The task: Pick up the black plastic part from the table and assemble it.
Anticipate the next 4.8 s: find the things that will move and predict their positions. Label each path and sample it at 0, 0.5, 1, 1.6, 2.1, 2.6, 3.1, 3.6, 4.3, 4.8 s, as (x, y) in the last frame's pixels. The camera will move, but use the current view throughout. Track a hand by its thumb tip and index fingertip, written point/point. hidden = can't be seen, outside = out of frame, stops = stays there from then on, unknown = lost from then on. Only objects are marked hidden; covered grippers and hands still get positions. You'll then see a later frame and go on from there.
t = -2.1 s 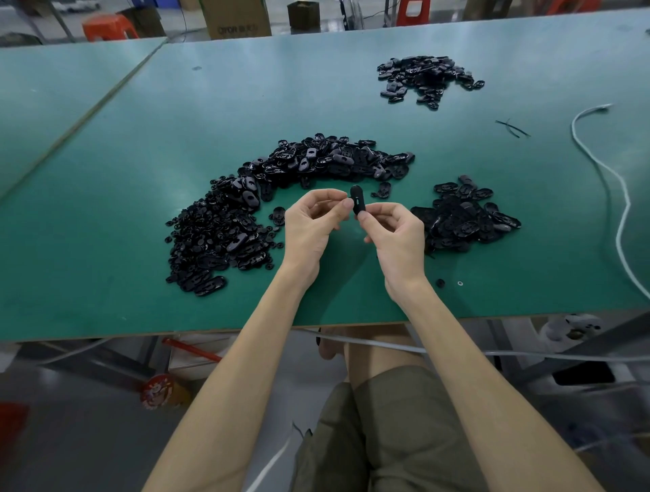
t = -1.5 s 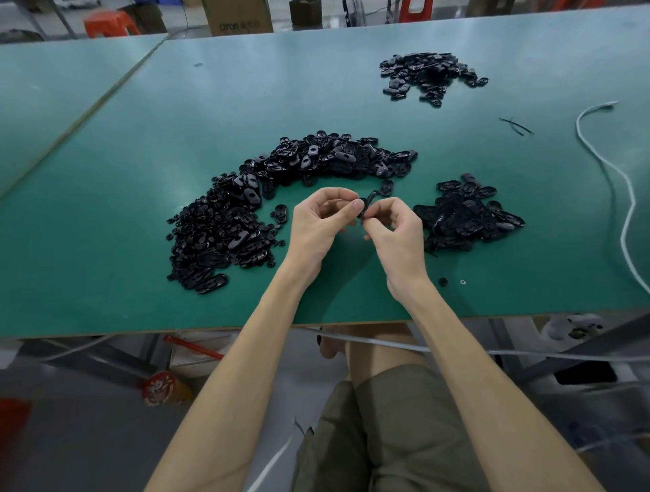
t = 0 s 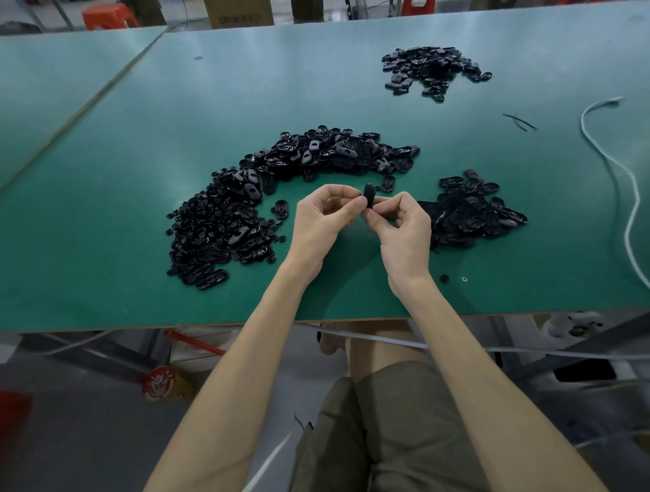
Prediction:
black oval plastic part: (369, 197) (368, 197) (367, 195) (359, 194) (357, 192) (353, 192) (360, 199) (367, 198) (369, 200) (364, 204)
right hand: (365, 215)/(376, 219) (363, 213)/(375, 219) (365, 209)/(377, 216) (373, 200)/(373, 198) (370, 201)/(372, 198) (363, 206)/(365, 203) (377, 201)/(371, 196) (379, 197)/(378, 194) (379, 197)/(375, 193) (371, 203)/(376, 194)

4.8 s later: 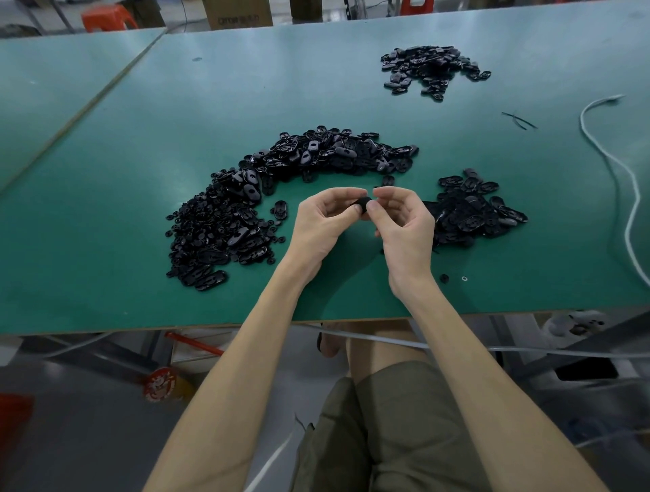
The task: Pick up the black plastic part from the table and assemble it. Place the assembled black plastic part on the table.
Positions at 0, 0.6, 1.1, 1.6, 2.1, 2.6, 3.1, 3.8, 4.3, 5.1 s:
black oval plastic part: (364, 204) (368, 201) (361, 192) (458, 186) hidden hidden hidden hidden hidden hidden
black oval plastic part: (280, 210) (280, 210) (280, 210) (280, 210) (280, 210) (288, 200) (363, 187) (359, 205) (368, 199) (375, 196)
small round black button: hidden hidden hidden (333, 218) (333, 218) (333, 218) (333, 218) (334, 215) (342, 206) (357, 191)
left hand: (357, 212)/(361, 199) (363, 210)/(364, 196) (356, 203)/(357, 192) (449, 192)/(455, 182) (373, 186)/(400, 175) (278, 203)/(282, 197) (362, 186)/(360, 183) (335, 217)/(330, 211) (343, 194)/(340, 195) (359, 201)/(353, 188)
right hand: (370, 203)/(376, 194) (376, 202)/(380, 194) (376, 204)/(376, 195) (382, 235)/(382, 217) (372, 217)/(365, 214) (372, 213)/(366, 206) (375, 197)/(358, 204) (371, 207)/(370, 195) (377, 205)/(380, 199) (383, 203)/(389, 202)

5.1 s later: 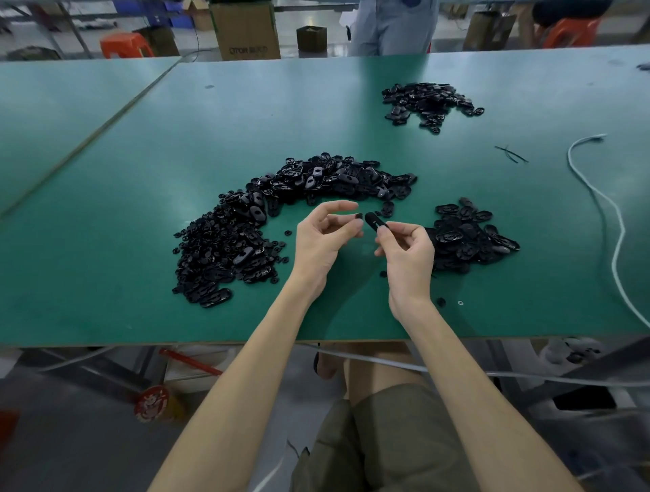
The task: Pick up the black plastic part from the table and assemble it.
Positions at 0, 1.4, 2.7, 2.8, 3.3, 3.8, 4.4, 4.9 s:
left hand: (361, 226)/(355, 213) (361, 222)/(357, 221) (366, 233)/(362, 212) (365, 233)/(362, 213) (374, 239)/(368, 225) (370, 234)/(370, 226) stops
right hand: (383, 228)/(389, 228) (364, 234)/(368, 235) (372, 235)/(376, 234) (371, 235)/(376, 234) (380, 228)/(376, 224) (382, 223)/(379, 227) (372, 230)/(374, 231) (379, 228)/(380, 229)

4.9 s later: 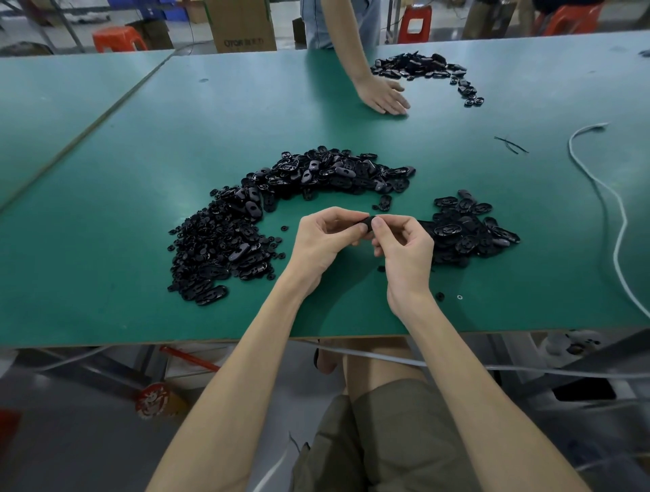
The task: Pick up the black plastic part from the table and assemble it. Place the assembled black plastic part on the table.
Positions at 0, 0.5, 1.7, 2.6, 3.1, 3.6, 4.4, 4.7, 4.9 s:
black oval plastic part: (367, 223) (407, 199) hidden hidden hidden hidden hidden hidden hidden
black oval plastic part: (385, 203) hidden (378, 200) (363, 223) (364, 224) (365, 224) (366, 225) (364, 223) (361, 222)
left hand: (363, 231)/(363, 222) (397, 206)/(404, 195) (368, 194)/(367, 199) (308, 225)/(306, 226) (351, 216)/(355, 211) (357, 227)/(357, 222) (356, 225)/(359, 223) (355, 228)/(356, 223) (356, 227)/(349, 219)
right hand: (376, 222)/(377, 223) (377, 229)/(370, 222) (383, 230)/(379, 220) (378, 228)/(372, 216) (377, 224)/(374, 217) (371, 226)/(371, 219) (370, 229)/(370, 223) stops

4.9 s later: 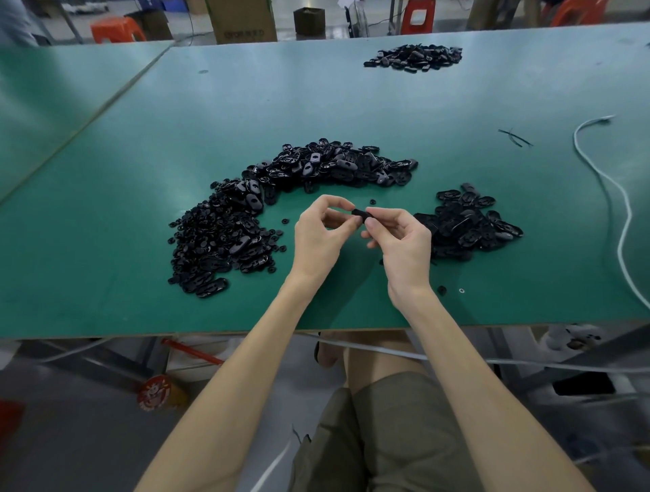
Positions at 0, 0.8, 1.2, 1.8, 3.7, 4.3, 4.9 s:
left hand: (358, 220)/(351, 212) (355, 211)/(350, 199) (361, 218)/(365, 206) (361, 221)/(364, 210) (404, 202)/(424, 190) (261, 207)/(258, 197) (297, 185)/(302, 197)
right hand: (368, 225)/(368, 214) (356, 224)/(362, 213) (353, 227)/(365, 214) (374, 216)/(373, 207) (376, 234)/(372, 227) (371, 225)/(369, 216) (368, 224)/(367, 215)

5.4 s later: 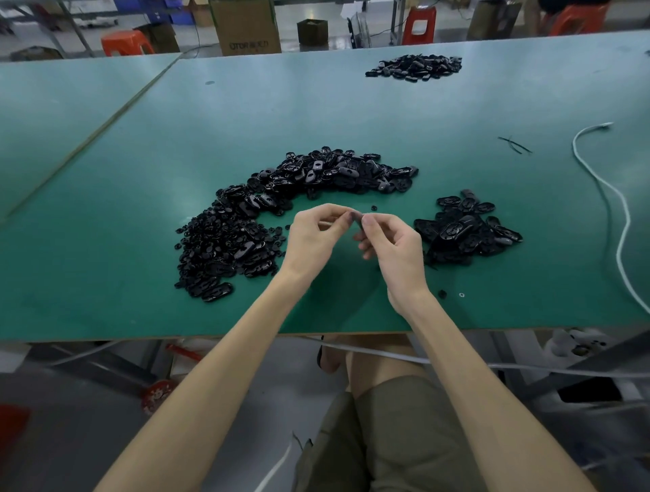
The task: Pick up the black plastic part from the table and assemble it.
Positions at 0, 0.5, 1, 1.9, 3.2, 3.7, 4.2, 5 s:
left hand: (348, 217)/(354, 219) (286, 219)/(280, 219) (357, 210)/(355, 213) (361, 222)/(358, 210) (354, 220)/(356, 214) (356, 219)/(352, 220) (356, 220)/(350, 222) (363, 228)/(353, 216)
right hand: (367, 221)/(361, 220) (365, 230)/(365, 221) (370, 224)/(372, 215) (370, 225)/(374, 215) (371, 226)/(374, 221) (360, 229)/(367, 223) (361, 229)/(366, 222) (371, 225)/(368, 217)

